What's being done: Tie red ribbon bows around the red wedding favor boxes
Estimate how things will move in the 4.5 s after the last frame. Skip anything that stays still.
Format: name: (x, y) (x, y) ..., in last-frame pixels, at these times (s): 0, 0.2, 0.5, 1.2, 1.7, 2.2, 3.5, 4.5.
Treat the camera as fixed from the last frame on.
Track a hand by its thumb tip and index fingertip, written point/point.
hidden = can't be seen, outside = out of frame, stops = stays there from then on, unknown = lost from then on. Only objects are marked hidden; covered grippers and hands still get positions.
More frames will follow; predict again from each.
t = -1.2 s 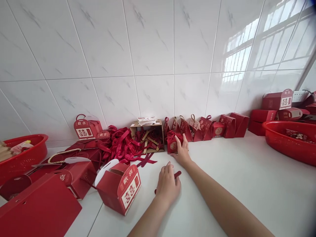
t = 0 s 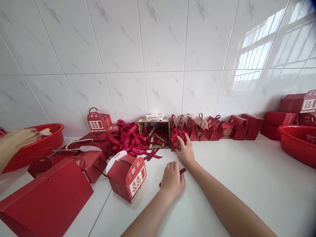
short dark red ribbon: (181, 172) (181, 171) (181, 172) (168, 164) (175, 160) (194, 147) hidden hidden
left hand: (180, 175)/(182, 166) (180, 175)/(181, 166) (180, 175)/(180, 165) (170, 164)/(169, 164) (174, 164)/(175, 166) (171, 167)/(171, 160) (182, 193)/(187, 188) (191, 212)/(194, 204)
right hand: (178, 149)/(177, 137) (179, 148)/(179, 137) (178, 147)/(179, 136) (173, 162)/(172, 163) (178, 153)/(185, 154) (193, 145)/(204, 149) (176, 171)/(177, 172) (122, 133)/(124, 133)

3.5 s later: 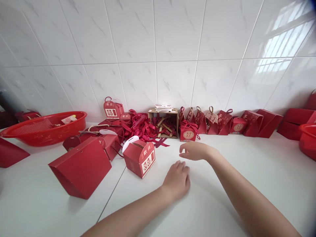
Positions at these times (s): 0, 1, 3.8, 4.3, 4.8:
large red tapered favor box: (81, 167) (81, 167) (162, 140) (161, 133) (148, 138)
left hand: (187, 176)/(191, 172) (193, 192)/(196, 186) (160, 114)/(155, 112) (149, 101)/(151, 106) unknown
right hand: (182, 157)/(183, 158) (133, 121)/(135, 121) (187, 121)/(198, 88) (184, 108)/(182, 110) (160, 115)/(159, 111)

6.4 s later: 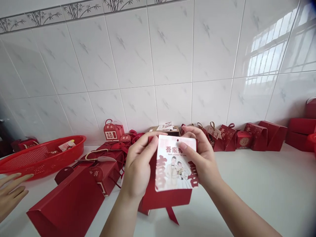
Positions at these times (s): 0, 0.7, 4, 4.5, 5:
large red tapered favor box: (168, 178) (170, 177) hidden hidden (110, 201)
white wedding couple card: (175, 164) (174, 163) hidden hidden (112, 180)
tan handle strap: hidden hidden (169, 172) (165, 160) outside
left hand: (158, 136)/(164, 135) (173, 144)/(169, 143) unknown
right hand: (182, 144)/(184, 131) (178, 149)/(186, 145) (175, 158)/(174, 158) (174, 157)/(173, 158) (215, 197)/(201, 221)

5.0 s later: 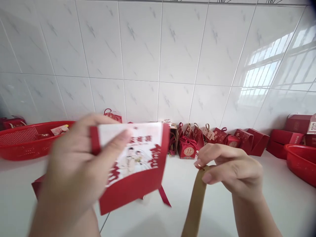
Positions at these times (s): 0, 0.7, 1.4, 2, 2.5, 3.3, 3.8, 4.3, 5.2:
large red tapered favor box: (131, 168) (178, 160) (188, 174) (192, 166) (188, 161) (201, 159) (202, 158) (187, 187) (193, 170)
white wedding couple card: (132, 153) (181, 157) (194, 161) (195, 156) (193, 155) (207, 154) (199, 153) (187, 193) (193, 172)
tan handle strap: (196, 204) (190, 170) (188, 195) (194, 189) (193, 191) (216, 191) (132, 169) (183, 230) (151, 222)
left hand: (138, 134)/(130, 135) (186, 154)/(184, 167) (199, 150)/(190, 155) (197, 153)/(192, 159) (192, 153)/(193, 156) (203, 166)/(208, 165) (184, 167)/(190, 175) (192, 232)/(165, 213) (190, 183)/(183, 194)
right hand: (214, 170)/(204, 184) (201, 161)/(192, 164) (214, 161)/(206, 173) (208, 156)/(204, 164) (205, 155)/(200, 159) (214, 161)/(216, 144) (209, 163)/(224, 160) (199, 224)/(210, 218) (189, 190)/(200, 194)

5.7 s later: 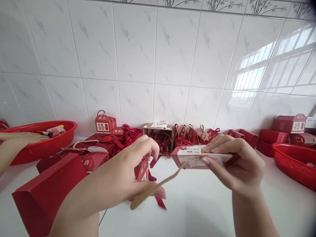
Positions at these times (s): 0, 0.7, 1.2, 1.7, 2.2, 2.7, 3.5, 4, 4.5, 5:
large red tapered favor box: (200, 158) (189, 174) (202, 164) (202, 164) (198, 162) (197, 159) (181, 164) (173, 169) (160, 187) (170, 184)
white wedding couple card: (198, 152) (190, 171) (202, 162) (202, 162) (198, 159) (201, 158) (182, 163) (175, 165) (166, 171) (168, 174)
tan handle strap: (159, 185) (172, 156) (174, 168) (175, 169) (177, 188) (183, 190) (172, 154) (167, 144) (165, 142) (166, 149)
left hand: (159, 187)/(159, 165) (166, 142)/(171, 138) (189, 161)/(191, 161) (189, 162)/(191, 161) (187, 182)/(200, 186) (189, 181)/(198, 163) (169, 153)/(179, 146) (170, 149)/(171, 141) (167, 137)/(165, 137) (167, 143)/(167, 144)
right hand: (202, 158)/(216, 160) (198, 186)/(209, 183) (192, 175)/(207, 175) (192, 173)/(206, 173) (202, 176)/(218, 185) (206, 179)/(222, 186) (186, 154)/(186, 155) (177, 150)/(179, 153) (170, 157)/(173, 150) (165, 166)/(173, 157)

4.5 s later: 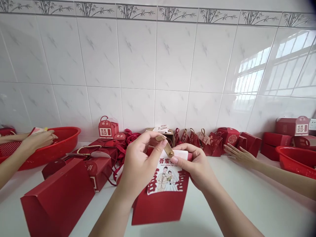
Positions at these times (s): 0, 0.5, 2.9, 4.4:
large red tapered favor box: (162, 191) (172, 187) (213, 132) (165, 140)
white wedding couple card: (167, 174) (170, 177) (217, 127) (171, 157)
tan handle strap: (166, 146) (167, 153) (226, 115) (185, 164)
left hand: (167, 141)/(166, 141) (168, 148)/(168, 148) (149, 132)/(141, 125) (165, 140)/(151, 123)
right hand: (171, 161)/(174, 154) (166, 170)/(174, 162) (216, 133)/(221, 133) (194, 134)/(179, 142)

